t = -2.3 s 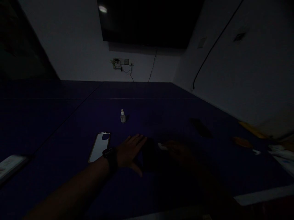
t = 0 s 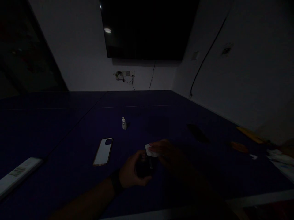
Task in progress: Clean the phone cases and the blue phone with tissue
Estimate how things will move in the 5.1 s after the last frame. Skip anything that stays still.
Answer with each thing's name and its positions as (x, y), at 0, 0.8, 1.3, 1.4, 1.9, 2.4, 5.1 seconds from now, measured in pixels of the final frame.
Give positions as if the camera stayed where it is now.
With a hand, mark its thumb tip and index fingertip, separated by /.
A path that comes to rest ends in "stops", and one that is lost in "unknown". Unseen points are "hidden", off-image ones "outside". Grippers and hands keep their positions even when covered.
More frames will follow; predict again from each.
white tissue: (151, 150) (153, 167) (152, 164) (150, 150) (151, 152) stops
right hand: (159, 155)/(149, 150) (159, 168)/(150, 164) (156, 167)/(149, 162) (155, 155)/(148, 152) (155, 157)/(149, 155) (155, 162)/(148, 157) (156, 163)/(147, 156)

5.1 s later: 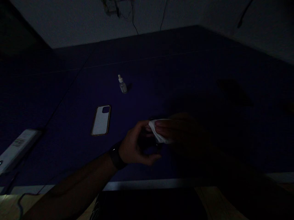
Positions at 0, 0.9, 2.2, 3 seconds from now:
white tissue: (159, 131) (154, 120) (151, 131) (157, 167)
left hand: (162, 162)/(154, 122) (148, 119)/(153, 115) (150, 120)/(152, 116) (151, 122)/(152, 116)
right hand: (170, 144)/(154, 135) (160, 127)/(148, 123) (159, 139)/(146, 135) (165, 170)/(153, 169)

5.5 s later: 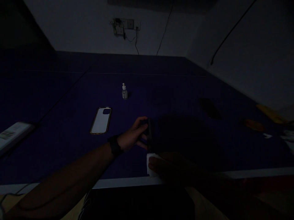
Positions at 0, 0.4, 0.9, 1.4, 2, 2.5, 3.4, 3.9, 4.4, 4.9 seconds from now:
dark blue phone: (150, 142) (150, 133) (148, 129) (146, 134) (147, 131) (146, 133) (147, 133) (148, 131) (146, 133) (147, 134)
white tissue: (152, 164) (158, 129) (160, 117) (156, 132) (155, 122) (156, 130) (156, 124) (158, 121) (154, 135) (158, 121)
left hand: (150, 124)/(149, 121) (142, 118)/(150, 126) (154, 143)/(152, 120) (154, 149)/(152, 126) (154, 149)/(153, 125) (154, 150)/(152, 126) (154, 150)/(153, 126) (153, 151)/(153, 125) (153, 150)/(153, 126) (154, 154)/(153, 126)
right hand: (161, 172)/(150, 167) (153, 147)/(152, 126) (153, 137)/(155, 112) (156, 145)/(154, 136) (148, 143)/(151, 119) (152, 142)/(152, 134) (151, 140)/(154, 125) (149, 140)/(154, 116) (157, 142)/(152, 133) (162, 135)/(153, 127)

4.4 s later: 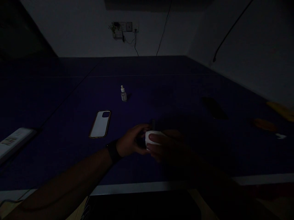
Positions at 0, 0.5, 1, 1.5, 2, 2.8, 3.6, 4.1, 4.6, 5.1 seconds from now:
white tissue: (152, 139) (156, 124) (153, 122) (153, 138) (152, 121) (155, 118) (151, 131) (151, 123) (150, 122) (152, 139)
left hand: (152, 154)/(152, 129) (154, 158)/(153, 129) (154, 157)/(153, 129) (154, 156)/(154, 130) (155, 159)/(153, 131) (156, 153)/(152, 130) (155, 155)/(152, 132) (155, 159)/(153, 130) stops
right hand: (156, 147)/(151, 137) (160, 138)/(151, 130) (157, 130)/(148, 126) (161, 148)/(151, 142) (161, 122)/(150, 121) (158, 119)/(156, 114) (155, 133)/(149, 129) (156, 123)/(149, 123) (153, 118)/(148, 120) (156, 148)/(148, 147)

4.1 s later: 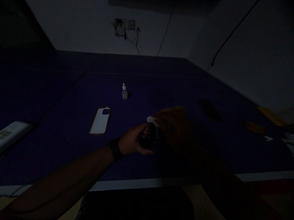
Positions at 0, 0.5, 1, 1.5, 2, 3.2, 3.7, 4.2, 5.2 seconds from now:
dark blue phone: (149, 136) (149, 135) (149, 137) (149, 136) (148, 142) (144, 138) (145, 139) (146, 141) (147, 144)
white tissue: (153, 122) (152, 121) (153, 137) (154, 121) (150, 119) (144, 119) (142, 157) (144, 124) (147, 138)
left hand: (155, 156)/(153, 129) (155, 157)/(152, 131) (155, 159)/(154, 132) (156, 159)/(152, 135) (155, 144)/(155, 134) (132, 116)/(149, 120) (135, 117)/(148, 119) (135, 116)/(148, 119) (136, 118)/(149, 121)
right hand: (158, 121)/(151, 121) (155, 117)/(150, 119) (157, 145)/(150, 144) (160, 121)/(153, 119) (153, 121)/(147, 119) (147, 119)/(141, 118) (147, 162)/(140, 160) (146, 129)/(141, 127) (150, 142)/(145, 140)

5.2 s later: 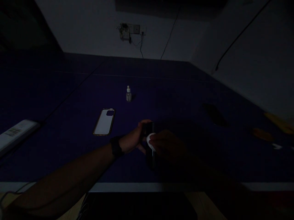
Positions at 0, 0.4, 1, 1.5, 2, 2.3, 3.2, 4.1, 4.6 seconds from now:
white tissue: (151, 141) (151, 125) (150, 125) (150, 131) (147, 156) (148, 153) (146, 153) (146, 171) (146, 165)
left hand: (140, 121)/(153, 124) (140, 121)/(154, 124) (144, 122)/(154, 125) (145, 123)/(153, 126) (149, 125)/(151, 127) (151, 128)/(151, 127) stops
right hand: (154, 145)/(149, 143) (155, 128)/(149, 126) (152, 129)/(147, 127) (152, 136)/(148, 135) (152, 163)/(146, 161) (152, 160)/(146, 158) (149, 158)/(143, 158) (151, 178)/(143, 177) (150, 170)/(143, 168)

